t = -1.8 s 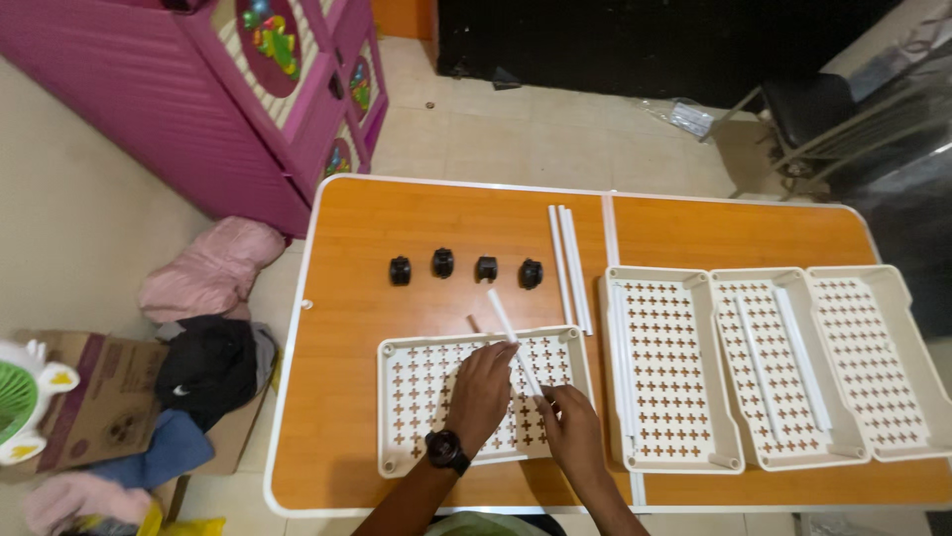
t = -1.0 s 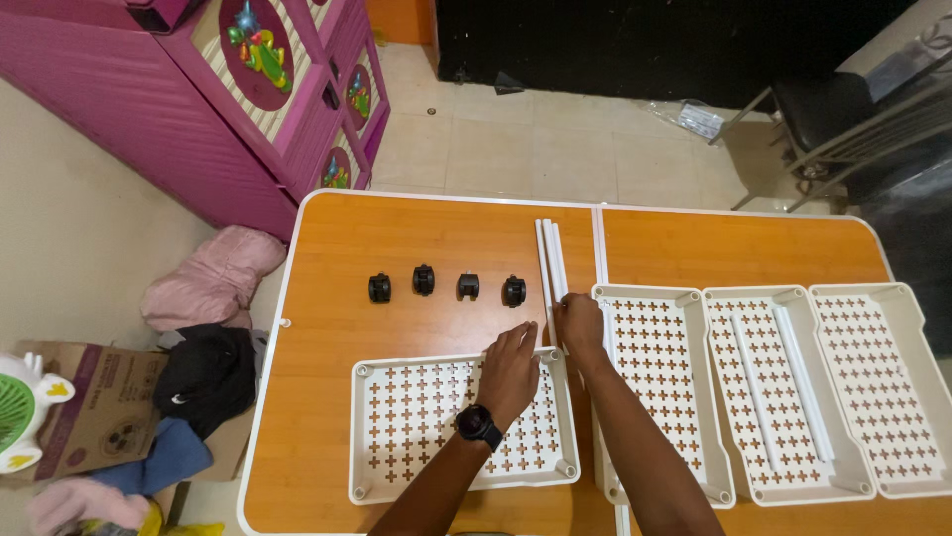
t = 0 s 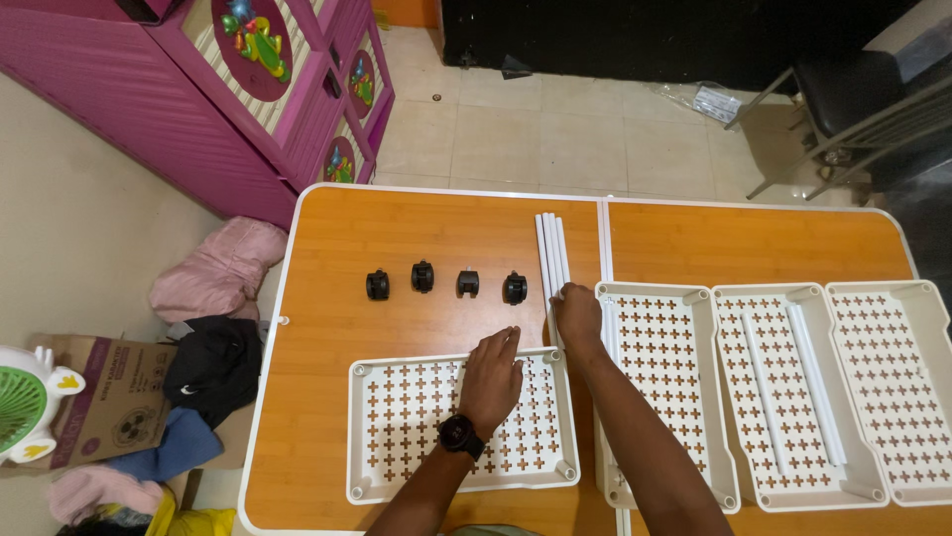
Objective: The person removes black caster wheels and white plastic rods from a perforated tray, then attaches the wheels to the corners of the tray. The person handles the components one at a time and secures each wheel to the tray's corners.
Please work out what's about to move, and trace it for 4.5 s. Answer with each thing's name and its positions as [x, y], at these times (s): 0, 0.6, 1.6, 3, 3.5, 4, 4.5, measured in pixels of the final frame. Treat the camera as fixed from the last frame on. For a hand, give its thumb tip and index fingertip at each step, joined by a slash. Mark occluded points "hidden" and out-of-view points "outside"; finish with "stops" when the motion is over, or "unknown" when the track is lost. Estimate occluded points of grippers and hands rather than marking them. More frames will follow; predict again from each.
white perforated tray: [461, 424] [461, 424] [454, 423] [426, 384] [408, 412] [403, 407] [424, 399]
white plastic rod: [565, 274] [559, 293] stops
left hand: [517, 364]/[514, 329] [453, 413]/[445, 380] [350, 482]/[340, 489] [354, 473]/[383, 458] [290, 459]/[320, 444] [284, 433]/[300, 417] [308, 406]/[325, 395]
right hand: [553, 299]/[562, 297] [549, 331]/[558, 318] [390, 503]/[376, 487] [507, 446]/[506, 395] [526, 481]/[552, 431] [541, 453]/[535, 442] [540, 457]/[537, 455]

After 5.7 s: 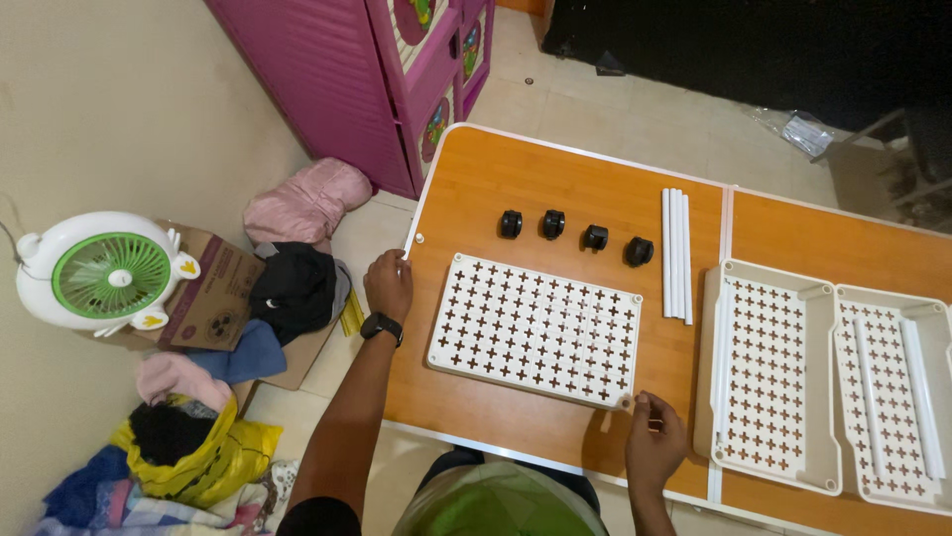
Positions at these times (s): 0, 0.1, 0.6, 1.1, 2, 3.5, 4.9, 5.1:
small white plastic plug: [419, 237] [419, 237] [421, 239] [419, 234] [529, 326] [631, 395] stops
left hand: [408, 263]/[402, 254] [412, 257]/[401, 243] [425, 247]/[417, 230] [423, 239]/[416, 234] [530, 339]/[530, 321] [628, 401]/[632, 392] stops
right hand: [643, 398]/[643, 396] [635, 394]/[638, 391] [599, 396]/[604, 393] [577, 395]/[579, 392] [538, 336]/[535, 323] [630, 400]/[626, 394] [622, 401]/[626, 392] [622, 401]/[622, 389]

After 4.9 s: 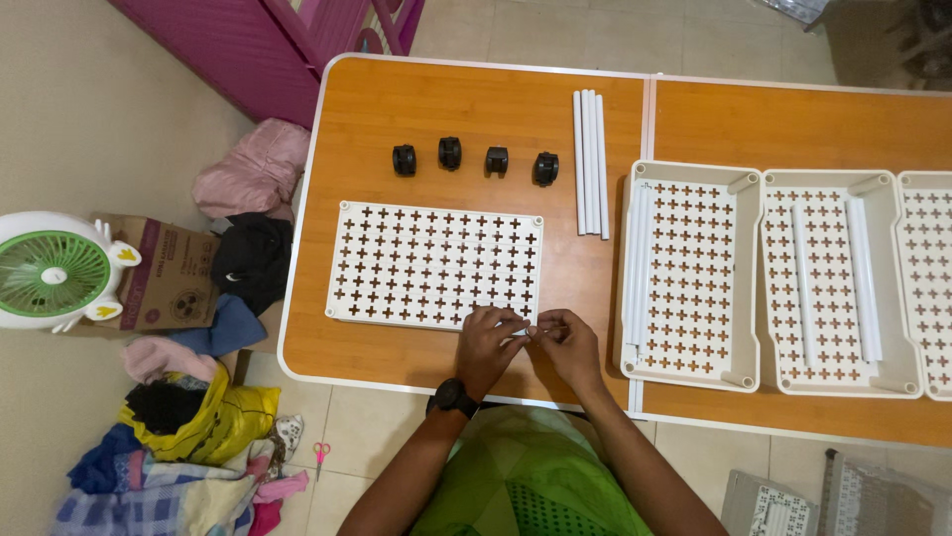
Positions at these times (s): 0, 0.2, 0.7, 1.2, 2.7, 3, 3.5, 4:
black caster wheel: [405, 159] [405, 159] [405, 159] [405, 159] [405, 159] [405, 159] [402, 163] [420, 187]
left hand: [527, 338]/[526, 326] [529, 335]/[526, 326] [529, 334]/[528, 326] [528, 334]/[525, 330] [334, 253]/[336, 245] [370, 180]/[364, 158] [410, 181]/[407, 151] [385, 177]/[381, 158]
right hand: [534, 331]/[541, 322] [533, 331]/[537, 319] [531, 330]/[533, 322] [530, 330]/[530, 324] [548, 324]/[573, 308] [512, 349]/[535, 333] [496, 362]/[521, 346] [467, 316]/[487, 295]

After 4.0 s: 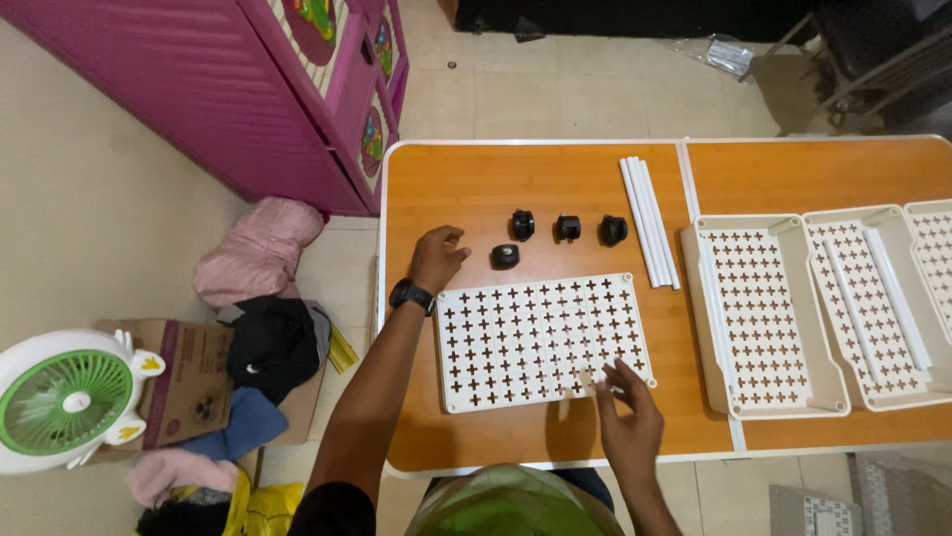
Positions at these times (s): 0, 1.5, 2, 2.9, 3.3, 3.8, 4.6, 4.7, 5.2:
black caster wheel: [504, 256] [524, 341] [511, 384] [499, 386] [501, 371] [483, 398] [474, 401] stops
left hand: [469, 250]/[461, 232] [533, 364]/[510, 334] [505, 402]/[500, 362] [471, 404]/[467, 394] [417, 406]/[415, 389] [447, 430]/[442, 413] [443, 425]/[440, 410] [443, 425]/[440, 409] [435, 426]/[436, 411]
right hand: [603, 382]/[616, 357] [550, 354]/[538, 329] [519, 381]/[516, 364] [509, 373]/[485, 371] [498, 368]/[488, 365] [471, 398]/[465, 393] [462, 405]/[458, 396] [458, 406]/[457, 395] [442, 416]/[449, 401]

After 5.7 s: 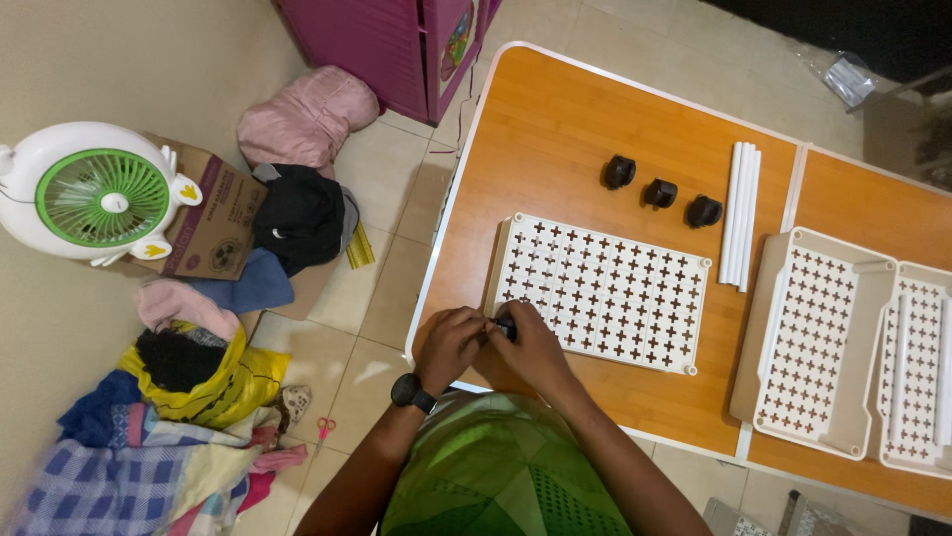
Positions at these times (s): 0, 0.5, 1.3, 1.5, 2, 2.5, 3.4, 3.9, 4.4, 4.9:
black caster wheel: [506, 326] [518, 328] [725, 381] [730, 379] [728, 372] [728, 367] [722, 366] [718, 369] stops
left hand: [476, 338]/[487, 323] [483, 344]/[490, 322] [692, 380]/[701, 358] [706, 384]/[714, 364] [706, 376]/[718, 363] [703, 373]/[709, 364] [705, 378]/[705, 371] [703, 377]/[702, 372] [704, 375]/[700, 371] [697, 374]/[694, 371]
right hand: [489, 327]/[498, 318] [503, 332]/[508, 319] [735, 367]/[722, 357] [737, 366]/[722, 356] [725, 366]/[711, 357] [712, 363]/[707, 347] [711, 366]/[702, 338] [706, 362]/[691, 354] stops

